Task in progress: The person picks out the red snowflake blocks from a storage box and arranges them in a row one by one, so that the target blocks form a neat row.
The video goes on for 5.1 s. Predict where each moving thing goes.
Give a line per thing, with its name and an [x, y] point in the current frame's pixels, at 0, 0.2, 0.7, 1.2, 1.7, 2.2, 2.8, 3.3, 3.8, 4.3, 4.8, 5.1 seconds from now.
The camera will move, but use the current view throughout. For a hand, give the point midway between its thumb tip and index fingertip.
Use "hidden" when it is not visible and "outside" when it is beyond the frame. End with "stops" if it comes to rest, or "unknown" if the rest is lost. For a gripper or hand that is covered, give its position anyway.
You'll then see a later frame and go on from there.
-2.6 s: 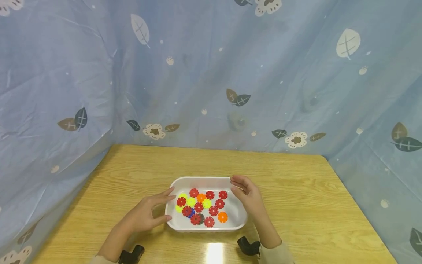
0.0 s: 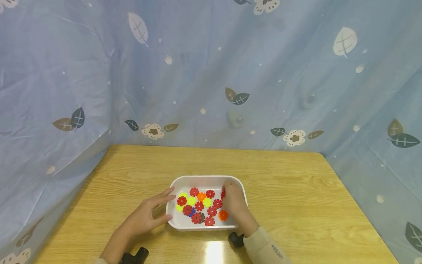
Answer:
red snowflake block: [224, 194] [224, 190] [234, 182] [254, 182] [255, 190] [252, 194] stops
right hand: [225, 197] [224, 193] [238, 183] [257, 183] [258, 189] [257, 194] [249, 185] [224, 190] [212, 189] [214, 195] [216, 204] [218, 206]

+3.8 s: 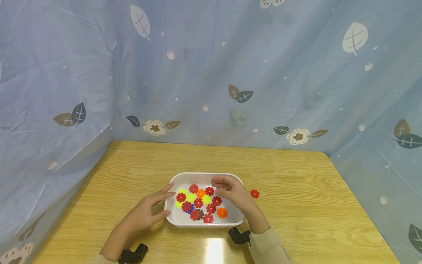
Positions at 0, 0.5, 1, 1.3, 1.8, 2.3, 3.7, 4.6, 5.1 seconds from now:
red snowflake block: [217, 201] [217, 201] [217, 201] [217, 201] [218, 198] [215, 192] [260, 182] [265, 192] [264, 194]
right hand: [214, 187] [216, 193] [218, 202] [220, 204] [220, 200] [216, 192] [262, 183] [269, 191] [270, 192]

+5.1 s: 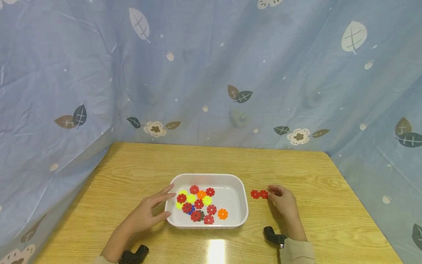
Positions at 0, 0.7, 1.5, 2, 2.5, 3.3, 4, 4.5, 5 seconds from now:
red snowflake block: [212, 210] [212, 210] [212, 210] [212, 210] [212, 210] [212, 208] [211, 209] [214, 195] [239, 181]
right hand: [271, 192] [247, 185] [215, 196] [210, 202] [212, 208] [213, 213] [211, 211] [216, 196] [243, 182]

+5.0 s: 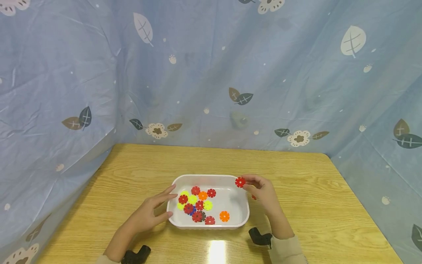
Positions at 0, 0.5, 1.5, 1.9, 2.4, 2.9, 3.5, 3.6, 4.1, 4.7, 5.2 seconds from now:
red snowflake block: [240, 182] [268, 185] [274, 194] stops
right hand: [243, 183] [272, 185] [280, 195] [279, 190] [253, 186] [223, 195] [208, 214] [208, 216] [209, 222] stops

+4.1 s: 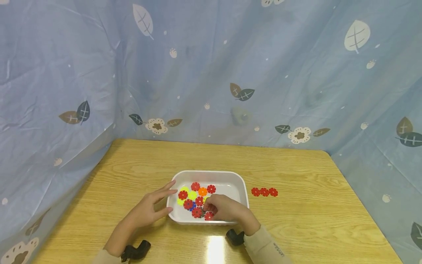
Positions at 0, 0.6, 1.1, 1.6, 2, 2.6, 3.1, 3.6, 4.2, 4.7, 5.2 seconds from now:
red snowflake block: [209, 216] [210, 214] [210, 214] [208, 215] [212, 202] [246, 185] [275, 180] [282, 189] [282, 192] stops
right hand: [208, 218] [210, 219] [210, 218] [209, 215] [213, 201] [249, 184] [278, 180] [287, 188] [288, 192] [285, 183] [246, 182]

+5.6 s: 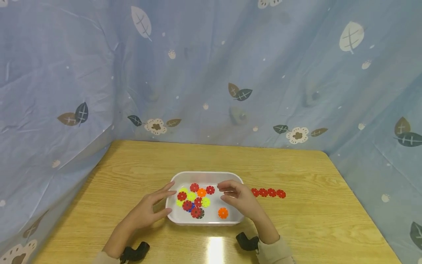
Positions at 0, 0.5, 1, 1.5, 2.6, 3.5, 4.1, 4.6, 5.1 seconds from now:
red snowflake block: [196, 213] [196, 213] [196, 213] [196, 212] [200, 201] [253, 180] [285, 182] [292, 191] [291, 193]
right hand: [219, 193] [196, 203] [195, 212] [196, 214] [197, 202] [253, 180] [286, 181] [294, 190] [294, 194]

